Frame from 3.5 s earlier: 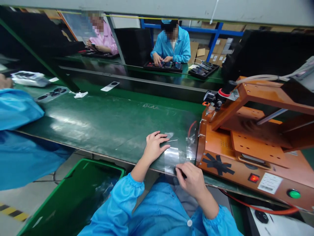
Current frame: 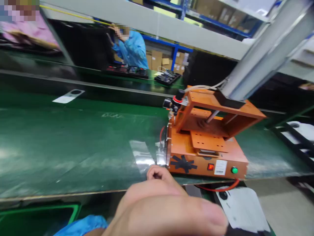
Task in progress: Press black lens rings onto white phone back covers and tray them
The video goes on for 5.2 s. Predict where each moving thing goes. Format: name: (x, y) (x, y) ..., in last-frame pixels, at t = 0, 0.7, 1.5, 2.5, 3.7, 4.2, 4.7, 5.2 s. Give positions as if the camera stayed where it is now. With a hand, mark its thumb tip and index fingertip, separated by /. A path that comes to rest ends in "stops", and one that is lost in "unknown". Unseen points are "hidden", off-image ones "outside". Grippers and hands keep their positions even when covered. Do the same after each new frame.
white phone back cover with black lens ring: (69, 96) (69, 96) (69, 96) (69, 96) (94, 93) (94, 90) (115, 168) (125, 177)
right hand: (149, 183)/(152, 184) (120, 171)/(126, 167) unknown

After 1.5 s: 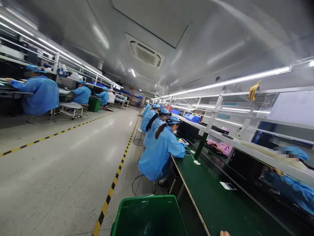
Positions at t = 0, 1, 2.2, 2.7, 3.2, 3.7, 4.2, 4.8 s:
white phone back cover with black lens ring: (228, 186) (228, 186) (243, 198) (244, 196) outside outside outside outside

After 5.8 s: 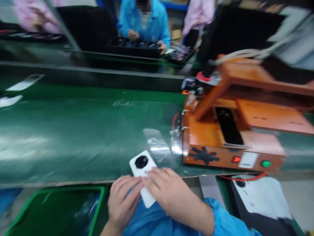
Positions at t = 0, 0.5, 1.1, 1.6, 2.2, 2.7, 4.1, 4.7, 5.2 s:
white phone back cover with black lens ring: (146, 178) (246, 158) (239, 154) (230, 124) (230, 126) (231, 131) hidden hidden hidden
white phone back cover with black lens ring: (229, 126) (229, 126) (218, 157) (205, 194) (207, 200) hidden (256, 199) (251, 200) (251, 199)
left hand: (140, 187)/(148, 181) (251, 139)/(244, 128) (250, 110)/(246, 115) (205, 190)/(202, 195) (199, 198)/(193, 204) (204, 184)/(201, 190) (148, 155)/(148, 153) (153, 157)/(151, 155) (154, 158)/(152, 156)
right hand: (151, 196)/(145, 180) (244, 173)/(245, 162) (249, 174)/(245, 162) (245, 140)/(235, 128) (240, 139)/(232, 127) (274, 171)/(280, 159) (262, 205)/(259, 204) (259, 207)/(255, 200) (250, 201)/(257, 200)

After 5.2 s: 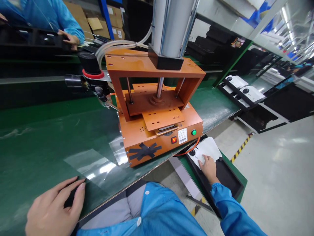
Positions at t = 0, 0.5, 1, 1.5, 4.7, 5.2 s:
left hand: (84, 186)/(82, 185) (85, 186)/(83, 185) (95, 188)/(96, 176) (68, 196)/(77, 186) outside outside
right hand: (200, 160)/(203, 156) (199, 160)/(204, 155) (154, 184)/(150, 186) (101, 192)/(95, 195) unknown

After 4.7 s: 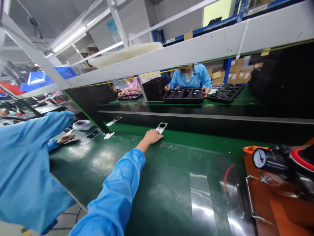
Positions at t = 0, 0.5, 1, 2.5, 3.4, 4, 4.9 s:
white phone back cover with black lens ring: (160, 130) (156, 128) outside outside outside outside outside
left hand: (160, 137)/(158, 134) (160, 127)/(157, 126) outside/(168, 232) outside outside outside outside

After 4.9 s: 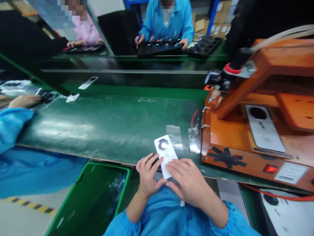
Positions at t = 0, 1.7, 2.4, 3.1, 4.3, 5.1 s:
white phone back cover with black lens ring: (264, 128) (279, 142) (218, 199) (233, 208) (310, 216) outside
white phone back cover with black lens ring: (167, 156) outside (262, 128) (260, 131) (256, 135) hidden
left hand: (167, 180)/(163, 158) (277, 127)/(267, 122) (207, 200)/(210, 202) (218, 203)/(223, 208) (225, 191)/(224, 195) unknown
right hand: (167, 181)/(166, 167) outside (286, 147)/(273, 138) (277, 151)/(266, 139) (306, 207)/outside outside

